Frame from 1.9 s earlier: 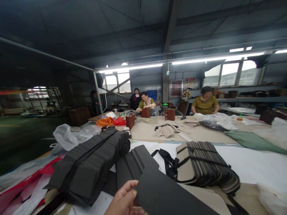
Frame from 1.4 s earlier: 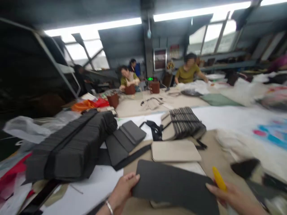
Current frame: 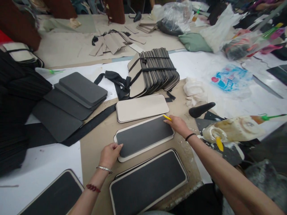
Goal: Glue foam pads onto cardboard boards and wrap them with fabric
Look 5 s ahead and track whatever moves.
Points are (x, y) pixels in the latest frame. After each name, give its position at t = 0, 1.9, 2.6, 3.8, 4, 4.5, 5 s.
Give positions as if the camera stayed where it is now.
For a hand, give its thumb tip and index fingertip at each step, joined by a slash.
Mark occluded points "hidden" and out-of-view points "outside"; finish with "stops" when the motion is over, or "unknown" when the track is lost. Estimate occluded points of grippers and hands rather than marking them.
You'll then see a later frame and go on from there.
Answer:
yellow-handled glue brush: (168, 118) (167, 116) (175, 117) (170, 122) (172, 121) (171, 122) (178, 123)
left hand: (122, 144)/(119, 152) (123, 142)/(118, 151) (122, 143)/(117, 143) (116, 142)/(113, 144) (116, 142)/(113, 144) (117, 142)/(112, 144) (110, 147)/(104, 148)
right hand: (165, 121)/(169, 121) (165, 120)/(165, 118) (169, 123)/(172, 123) (166, 129)/(171, 131) (166, 128)/(171, 131) (164, 129)/(170, 130) (168, 130)/(176, 130)

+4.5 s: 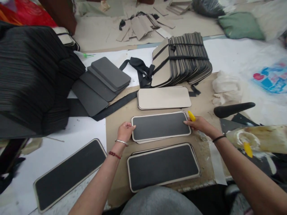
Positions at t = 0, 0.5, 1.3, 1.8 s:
black foam pad: (161, 126) (157, 125) (159, 152) (160, 154)
beige cardboard board: (161, 127) (157, 126) (160, 153) (160, 154)
yellow-handled glue brush: (192, 116) (202, 118) (215, 160) (215, 154)
left hand: (136, 126)/(131, 126) (133, 128)/(127, 127) (136, 176)/(127, 173) (129, 168)/(123, 164)
right hand: (183, 122)/(190, 124) (190, 123)/(198, 125) (201, 164)/(209, 169) (207, 154)/(208, 156)

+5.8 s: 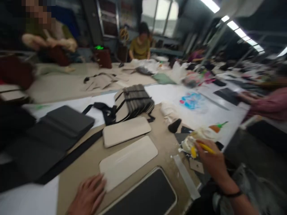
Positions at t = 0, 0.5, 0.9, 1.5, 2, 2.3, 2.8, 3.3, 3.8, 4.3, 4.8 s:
yellow-handled glue brush: (203, 146) (131, 151) (116, 158) (140, 145) (153, 138) (156, 138) (143, 157) (120, 168) (121, 164) (147, 156) (145, 161)
left hand: (103, 192)/(106, 184) (100, 197)/(103, 187) (101, 197)/(103, 186) (100, 196)/(103, 187) (99, 194)/(103, 187) (98, 194)/(103, 187) (99, 195)/(103, 187) (98, 200)/(102, 188) (97, 200)/(102, 188) (97, 199)/(101, 188) (97, 199)/(100, 191)
right hand: (194, 145)/(193, 144) (125, 151)/(127, 151) (110, 157)/(116, 158) (135, 142)/(139, 145) (147, 135)/(152, 138) (151, 135)/(155, 139) (138, 155)/(141, 160) (111, 167)/(116, 167) (115, 161)/(119, 163) (140, 155)/(144, 155) (139, 160)/(142, 161)

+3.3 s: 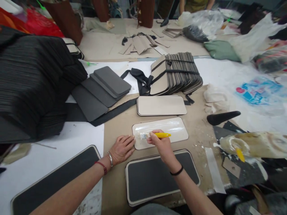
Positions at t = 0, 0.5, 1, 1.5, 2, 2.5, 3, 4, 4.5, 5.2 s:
yellow-handled glue brush: (157, 136) (158, 133) (188, 137) (182, 140) (190, 137) (160, 125) (205, 129) (159, 140) (155, 131) (209, 138)
right hand: (151, 132)/(152, 133) (154, 129)/(155, 131) (181, 133)/(182, 134) (176, 137)/(177, 138) (182, 132)/(182, 134) (157, 121)/(157, 124) (197, 124)/(197, 127) (158, 136)/(158, 139) (153, 127)/(154, 130) (203, 134)/(201, 136)

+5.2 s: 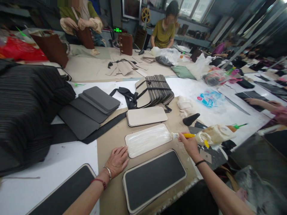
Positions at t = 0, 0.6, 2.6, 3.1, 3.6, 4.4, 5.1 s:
black foam pad: (101, 99) (101, 99) (95, 109) (93, 111) (109, 102) (154, 145) (149, 139)
yellow-handled glue brush: (184, 136) (166, 113) hidden hidden (178, 122) (175, 133) (165, 126)
left hand: (127, 159)/(129, 153) (112, 132)/(110, 128) (97, 122)/(96, 120) (92, 118)/(89, 119) (96, 91)/(95, 99) (132, 153)/(131, 160) (130, 149)/(128, 155)
right hand: (180, 133)/(180, 135) (162, 114)/(163, 119) unknown

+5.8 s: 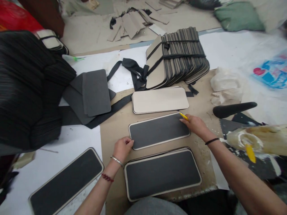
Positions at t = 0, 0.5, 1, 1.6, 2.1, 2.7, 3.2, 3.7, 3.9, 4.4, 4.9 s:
yellow-handled glue brush: (184, 116) (184, 116) (183, 116) (184, 117) (189, 118) (190, 115) (192, 118) (193, 117) (190, 116) (191, 116) (195, 113)
left hand: (133, 141)/(131, 146) (133, 141)/(131, 145) (133, 141)/(131, 145) (132, 141)/(130, 143) (133, 142)/(139, 136) (138, 141)/(139, 135) (132, 134)/(131, 134) (133, 133)/(131, 135) (134, 132)/(131, 134) (132, 131)/(131, 135) (135, 134)/(130, 137)
right hand: (181, 120)/(183, 120) (181, 119)/(183, 119) (181, 120)/(182, 118) (182, 120)/(186, 120) (184, 121)/(186, 122) (185, 120)/(187, 120) (183, 123)/(189, 124) (184, 121)/(189, 122) (183, 120)/(188, 123) (182, 121)/(189, 123) (184, 119)/(193, 122)

